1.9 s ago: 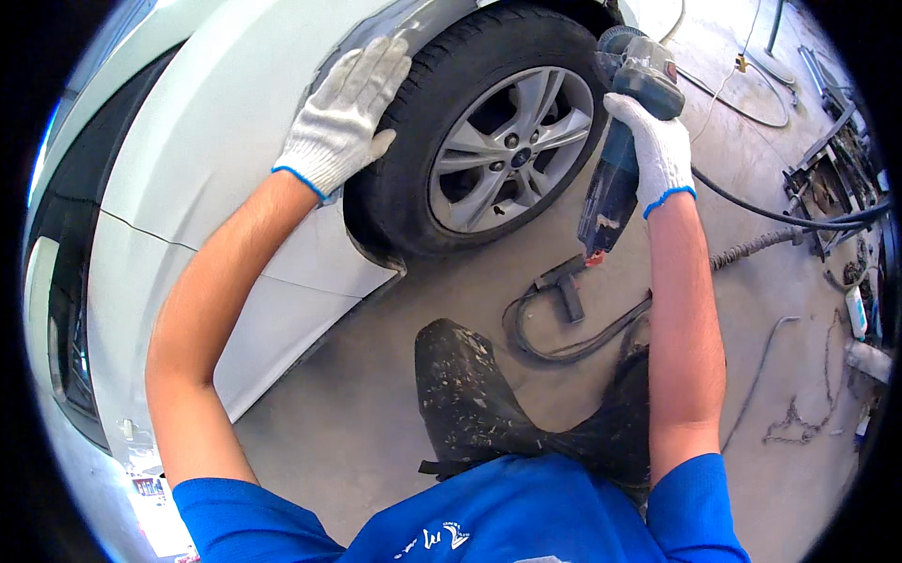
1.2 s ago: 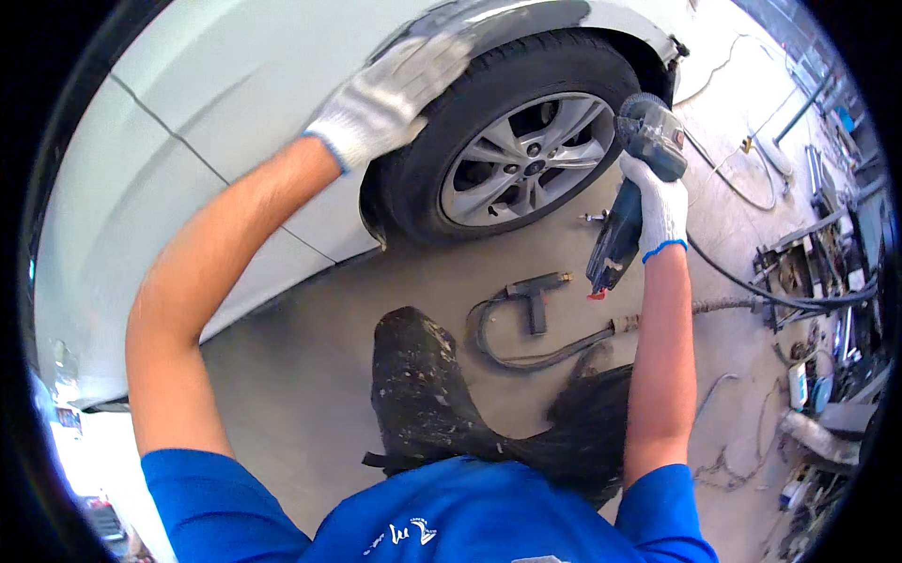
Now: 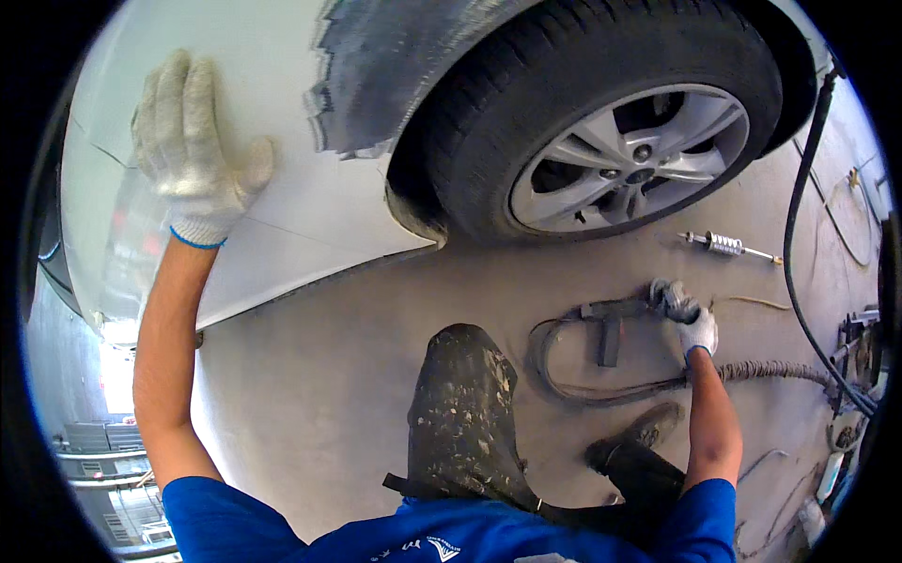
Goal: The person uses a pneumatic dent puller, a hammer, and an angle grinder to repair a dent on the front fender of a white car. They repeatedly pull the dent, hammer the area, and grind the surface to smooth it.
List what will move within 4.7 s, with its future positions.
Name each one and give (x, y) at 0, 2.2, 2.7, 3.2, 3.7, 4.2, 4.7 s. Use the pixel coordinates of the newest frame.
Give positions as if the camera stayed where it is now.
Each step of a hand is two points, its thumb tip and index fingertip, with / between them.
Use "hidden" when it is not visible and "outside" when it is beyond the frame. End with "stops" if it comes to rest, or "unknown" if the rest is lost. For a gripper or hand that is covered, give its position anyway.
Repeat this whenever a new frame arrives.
teal angle grinder: (682, 311) (655, 318) (757, 296) (768, 313) stops
black dent puller gun with red trigger: (612, 315) (612, 315) (612, 315) (612, 315) (581, 322) (579, 319) (563, 374)
chrome slide hammer with ribbed weight: (724, 245) (724, 245) (724, 245) (732, 238) (671, 274) (655, 283) (643, 333)
right hand: (679, 324)/(697, 312) (647, 316)/(665, 295) (759, 281)/(765, 275) (757, 249)/(751, 243) (724, 224)/(724, 236) (719, 216)/(719, 227) (714, 238)/(713, 259)

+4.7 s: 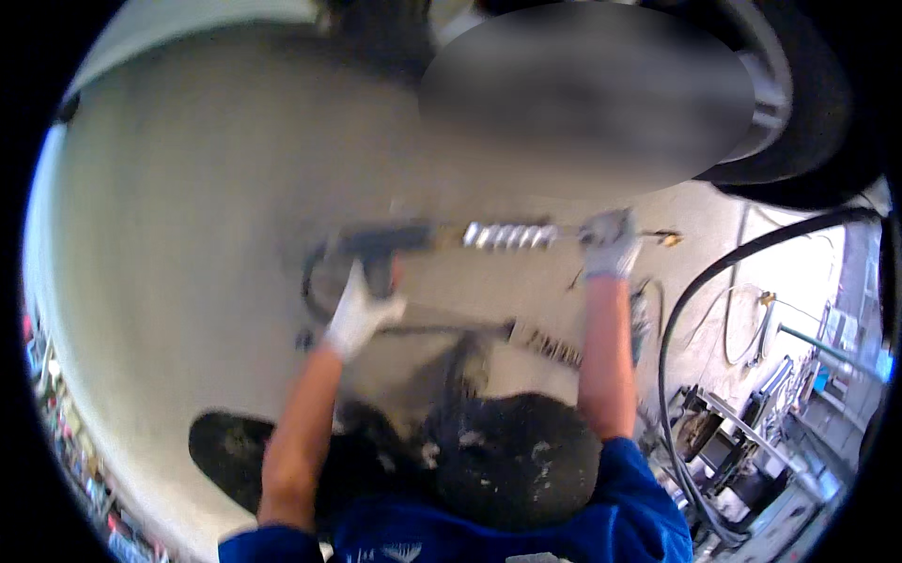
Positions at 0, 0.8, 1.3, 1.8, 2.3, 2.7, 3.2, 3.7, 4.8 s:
black dent puller gun with red trigger: (381, 246) outside outside outside outside stops
chrome slide hammer with ribbed weight: (510, 235) outside outside outside outside (335, 542) (367, 532) (338, 361) (354, 490)
left hand: (401, 302)/(368, 262) outside/(297, 548) outside/(357, 552) outside/(359, 547) outside/(351, 547) outside/(332, 538) outside/(349, 536) outside/(335, 514) outside/(337, 532)

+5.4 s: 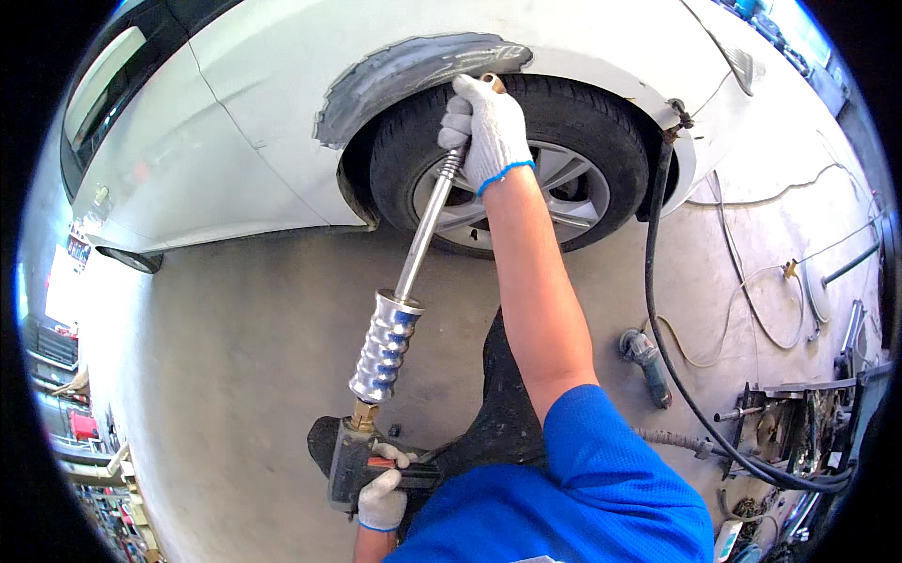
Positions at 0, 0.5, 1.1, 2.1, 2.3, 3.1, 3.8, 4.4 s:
chrome slide hammer with ribbed weight: (385, 346) (400, 331) (403, 333) (405, 333) (407, 334) (377, 346) (389, 333) (391, 335)
left hand: (396, 476)/(385, 451) (410, 466)/(394, 442) (415, 469)/(397, 436) (418, 465)/(403, 442) (414, 470)/(398, 439) (405, 477)/(376, 445) (409, 470)/(393, 434) (417, 470)/(389, 433)
right hand: (455, 80)/(469, 89) (475, 55)/(475, 60) (478, 55)/(473, 64) (513, 43)/(487, 63) (502, 43)/(488, 65) (436, 74)/(449, 82) (455, 66)/(457, 78) (384, 226)/(387, 242)

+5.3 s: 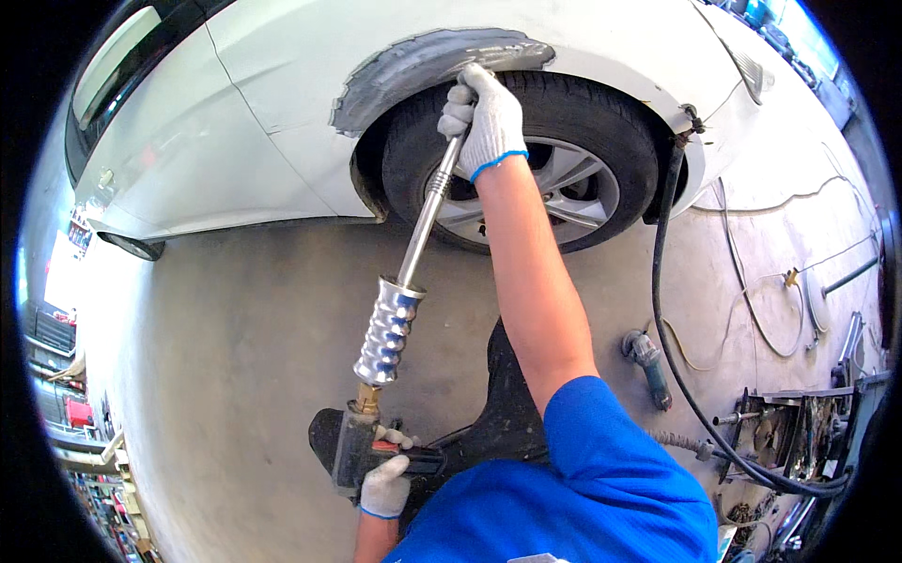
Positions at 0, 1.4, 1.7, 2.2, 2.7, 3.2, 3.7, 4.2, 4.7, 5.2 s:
black dent puller gun with red trigger: (358, 449) (370, 441) (370, 440) (376, 443) (369, 448) (368, 439) (370, 439) (369, 441) (370, 442) (361, 436)
chrome slide hammer with ribbed weight: (389, 332) (416, 310) (418, 300) (416, 322) (405, 329) (401, 317) (405, 322) (405, 318) (402, 319) (398, 326)
left hand: (405, 463)/(380, 429) (417, 457)/(402, 420) (419, 457)/(403, 423) (423, 461)/(400, 422) (415, 464)/(394, 428) (415, 457)/(391, 421) (417, 454)/(395, 409) (417, 458)/(392, 420) (416, 456)/(393, 420) (402, 455)/(382, 419)
right hand: (471, 65)/(471, 75) (399, 218)/(399, 218) (436, 154)/(437, 178) (511, 53)/(504, 71) (485, 70)/(484, 86) (471, 54)/(476, 70) (403, 214)/(399, 215) (421, 188)/(413, 197) (493, 50)/(480, 68) (478, 84)/(483, 101)

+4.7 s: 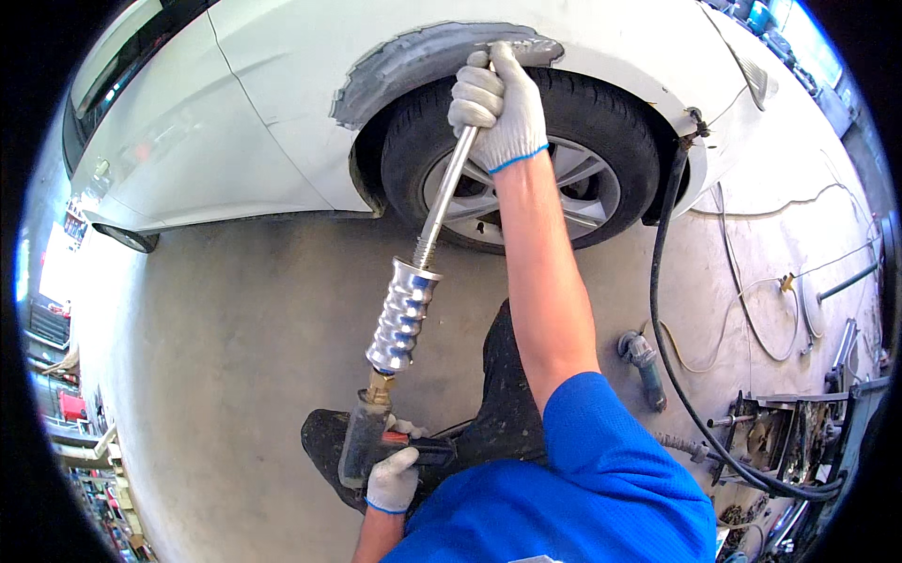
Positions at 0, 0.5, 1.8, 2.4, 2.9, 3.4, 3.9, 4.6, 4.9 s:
black dent puller gun with red trigger: (365, 441) (356, 435) (371, 433) (373, 435) (373, 409) (462, 394) (458, 405) (468, 396) (471, 404)
chrome slide hammer with ribbed weight: (402, 317) (397, 323) (440, 231) (410, 314) (445, 323) (562, 392) (572, 392) (584, 384) (585, 392)
left hand: (412, 456)/(389, 418) (398, 454)/(377, 417) (416, 453)/(394, 415) (412, 448)/(397, 413) (404, 424)/(404, 407) (435, 414)/(437, 379) (527, 63)/(586, 57) (489, 62)/(545, 53) (394, 91)/(428, 74)
right hand: (503, 44)/(489, 62) (485, 78)/(490, 96) (433, 167)/(430, 183) (521, 44)/(509, 65) (521, 218)/(497, 233) (606, 354)/(600, 376) (616, 353)/(610, 372) (618, 342)/(613, 361) (625, 353)/(619, 373)

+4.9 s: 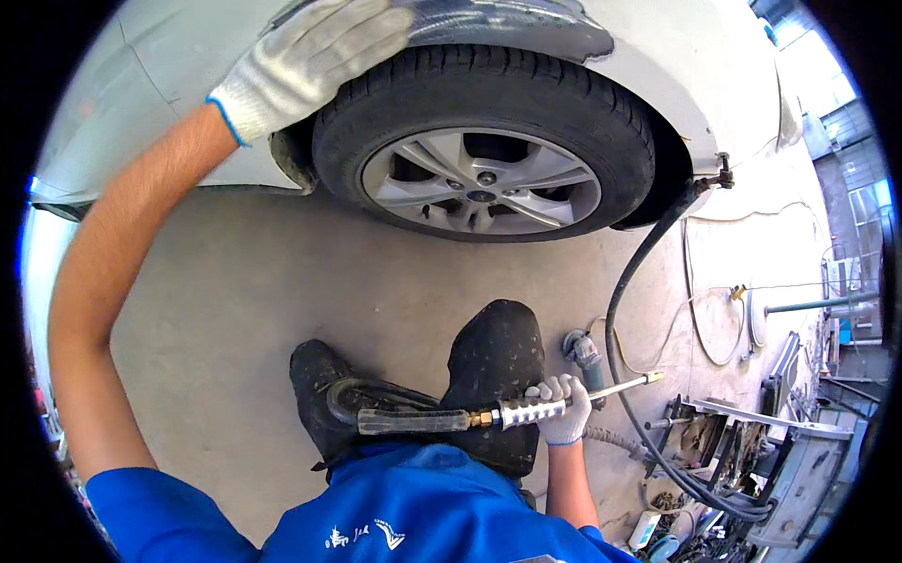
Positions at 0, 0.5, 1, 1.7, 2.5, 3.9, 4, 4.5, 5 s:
black dent puller gun with red trigger: (413, 421) (423, 425) (440, 427) (424, 412) (395, 418) (295, 513) (292, 507) (289, 476) (286, 477)
chrome slide hammer with ribbed weight: (533, 412) (536, 410) (550, 413) (540, 405) (518, 399) (328, 486) (298, 462) (281, 390) (279, 388)
left hand: (330, 57)/(382, 37) (444, 33)/(511, 24) (328, 78)/(369, 54) (432, 34)/(490, 9) (327, 421)/(318, 414) (332, 533)/(332, 514) (321, 521)/(323, 503) (319, 493)/(319, 475) (317, 490)/(318, 472)
right hand: (577, 376)/(569, 394) (578, 374)/(573, 390) (586, 377)/(581, 393) (574, 365)/(569, 378) (565, 355)/(560, 375) (575, 103)/(517, 101) (451, 59)/(429, 70) (358, 48)/(366, 51) (356, 41)/(361, 49)

